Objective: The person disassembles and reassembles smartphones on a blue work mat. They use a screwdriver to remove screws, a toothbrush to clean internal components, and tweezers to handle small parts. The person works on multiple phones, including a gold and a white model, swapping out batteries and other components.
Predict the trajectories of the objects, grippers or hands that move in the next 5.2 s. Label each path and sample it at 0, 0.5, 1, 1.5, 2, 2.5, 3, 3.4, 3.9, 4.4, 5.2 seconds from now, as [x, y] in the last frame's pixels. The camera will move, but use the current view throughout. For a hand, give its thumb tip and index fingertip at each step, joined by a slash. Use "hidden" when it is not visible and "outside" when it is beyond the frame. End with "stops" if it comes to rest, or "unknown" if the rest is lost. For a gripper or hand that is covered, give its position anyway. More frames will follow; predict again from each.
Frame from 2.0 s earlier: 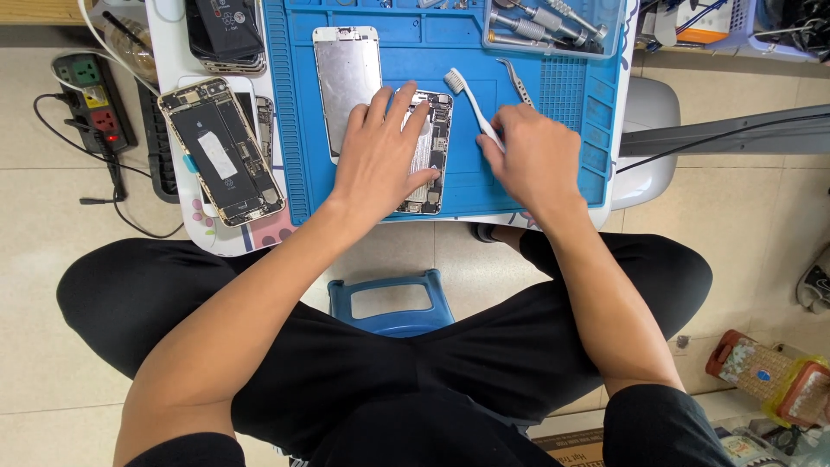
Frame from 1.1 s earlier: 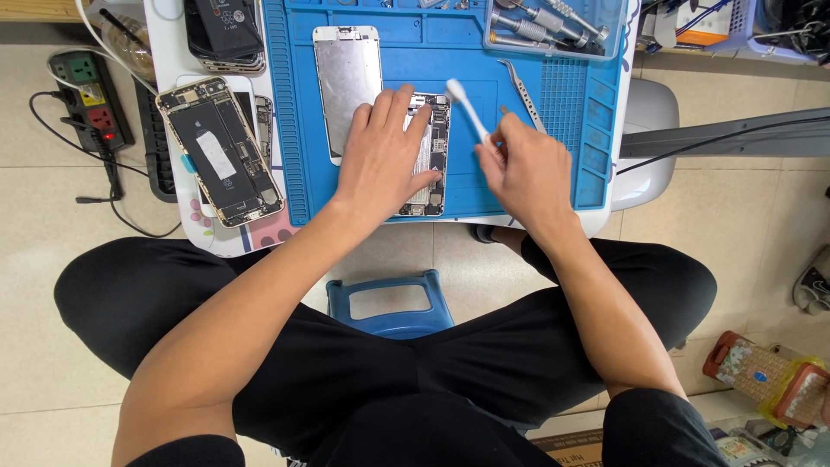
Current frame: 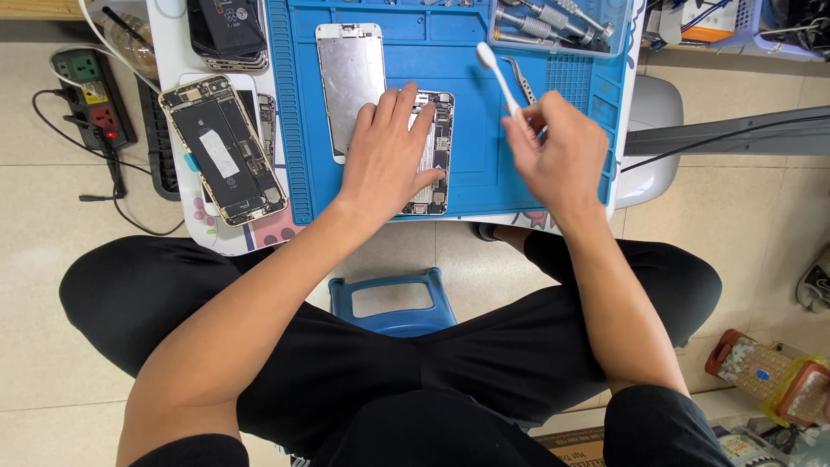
white toothbrush: [515, 109] [565, 113] [566, 120] stops
open silver phone chassis without battery: [424, 153] [424, 153] [424, 153] [426, 154] [430, 175] [423, 193] [425, 182] [428, 189] stops
small metal scraper blade: [510, 110] [510, 110] hidden hidden hidden [489, 123] [490, 129] [473, 137] [460, 144] stops
left hand: [444, 172]/[428, 102] [444, 173]/[429, 102] [425, 195]/[431, 99] [435, 155]/[432, 85] [429, 128]/[435, 98] [426, 151]/[423, 134] [432, 138]/[431, 120] [438, 148]/[425, 131] [435, 148]/[425, 133] [437, 146]/[418, 140] [437, 146]/[417, 140]
right hand: [506, 119]/[527, 126] [557, 112]/[574, 100] [508, 117]/[509, 121] [506, 123]/[507, 127] [492, 120]/[493, 122] [498, 138]/[487, 130] [497, 135]/[493, 129] [478, 141]/[472, 138] [465, 146]/[462, 143] [461, 146]/[457, 146] [460, 146]/[456, 145]

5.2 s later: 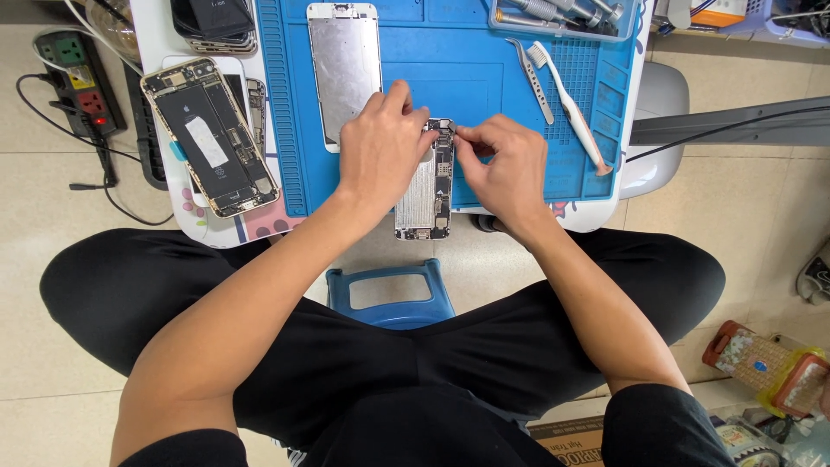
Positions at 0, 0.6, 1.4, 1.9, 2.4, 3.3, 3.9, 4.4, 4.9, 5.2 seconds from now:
small metal scraper blade: [456, 134] [455, 129] [453, 127] [454, 127] [452, 126] [445, 125] [444, 124] [455, 118] [467, 116] [467, 116]
left hand: [436, 135]/[415, 128] [436, 136]/[415, 129] [436, 135]/[415, 128] [436, 135]/[416, 128] [436, 136]/[414, 129] [436, 138]/[415, 125] [435, 139]/[413, 125] [436, 140]/[413, 127] [434, 141]/[413, 129] [427, 151]/[414, 127]
right hand: [459, 135]/[455, 134] [456, 132]/[455, 130] [455, 131]/[455, 130] [456, 130]/[454, 128] [454, 130]/[453, 128] [450, 128]/[447, 126] [448, 129]/[444, 126] [461, 119]/[456, 122] [469, 119]/[462, 112] [470, 121]/[464, 114]

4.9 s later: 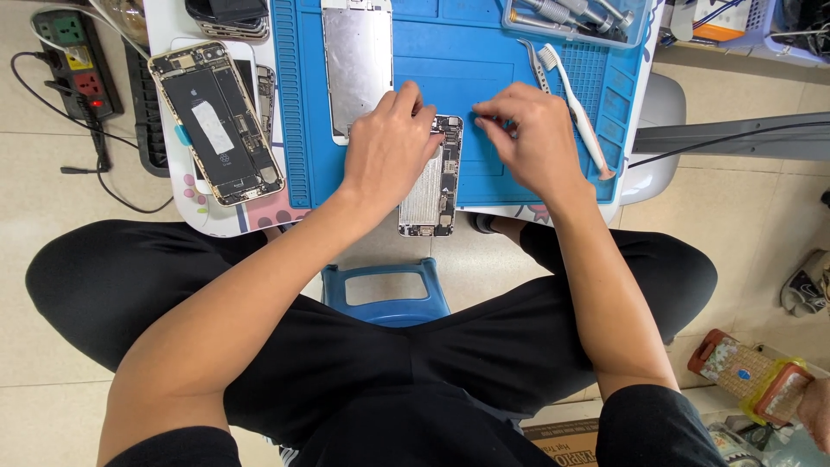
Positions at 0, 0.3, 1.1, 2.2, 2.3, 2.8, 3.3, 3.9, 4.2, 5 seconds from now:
open silver phone chassis without battery: [429, 175] [429, 175] [431, 173] [446, 168] stops
small metal scraper blade: [477, 114] [477, 114] [473, 108] [454, 117] [452, 117] [445, 119] [449, 116] [478, 102] [494, 94] [493, 101]
left hand: [442, 138]/[421, 124] [434, 147]/[423, 122] [429, 240]/[457, 174] [430, 213]/[466, 176] [430, 209]/[465, 177] [442, 198]/[467, 175] [443, 199]/[470, 174] [435, 203]/[474, 170] [426, 200]/[476, 170] [425, 199]/[476, 170]
right hand: [479, 118]/[473, 110] [480, 119]/[474, 112] [478, 111]/[472, 106] [463, 124]/[457, 125] [459, 125]/[457, 127] [452, 119]/[450, 120] [460, 115]/[449, 116] [487, 107]/[484, 93] [498, 98]/[498, 88] [499, 102]/[494, 93]

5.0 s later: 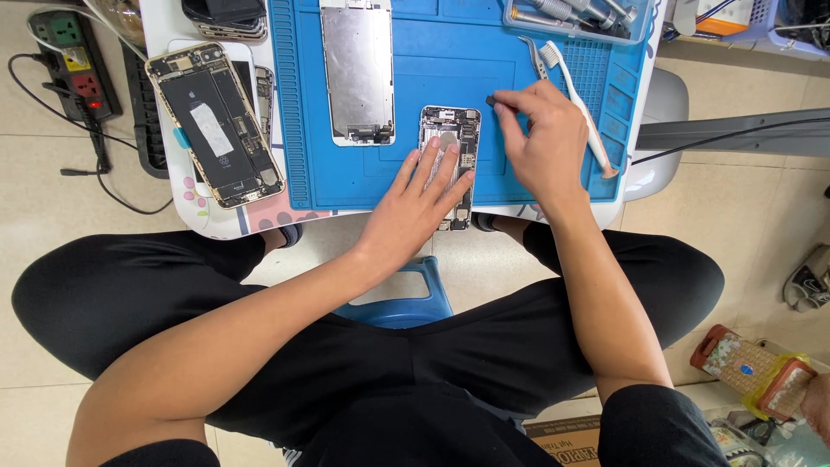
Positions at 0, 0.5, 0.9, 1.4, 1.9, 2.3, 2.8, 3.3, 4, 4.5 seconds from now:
small metal scraper blade: [493, 100] [500, 96] [464, 116] [458, 115] stops
left hand: [425, 200]/[476, 170] [426, 198]/[475, 170] [445, 234]/[474, 173] [446, 234]/[475, 172] [447, 234]/[474, 173] stops
right hand: [499, 102]/[494, 92] [503, 100]/[498, 93] [473, 118]/[462, 110] [468, 115]/[458, 107] [465, 115]/[457, 110] [465, 115]/[459, 109] [463, 114]/[456, 109] stops

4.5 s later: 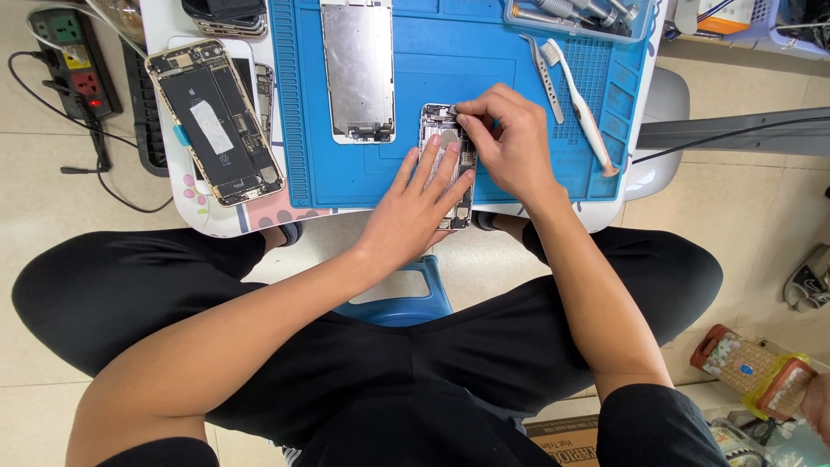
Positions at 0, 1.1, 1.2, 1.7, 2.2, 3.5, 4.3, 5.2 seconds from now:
small metal scraper blade: [455, 112] [434, 109] [433, 109] [431, 108] hidden [455, 78] stops
left hand: [453, 232]/[477, 170] [452, 232]/[478, 166] [453, 232]/[478, 165] [453, 232]/[478, 166] [430, 209]/[474, 173] [439, 224]/[475, 173] stops
right hand: [461, 112]/[457, 113] [442, 110]/[439, 114] [442, 110]/[438, 113] [440, 108]/[433, 111] [492, 79]/[481, 63] [452, 82]/[455, 71] [452, 85]/[456, 77] [453, 85]/[455, 80]

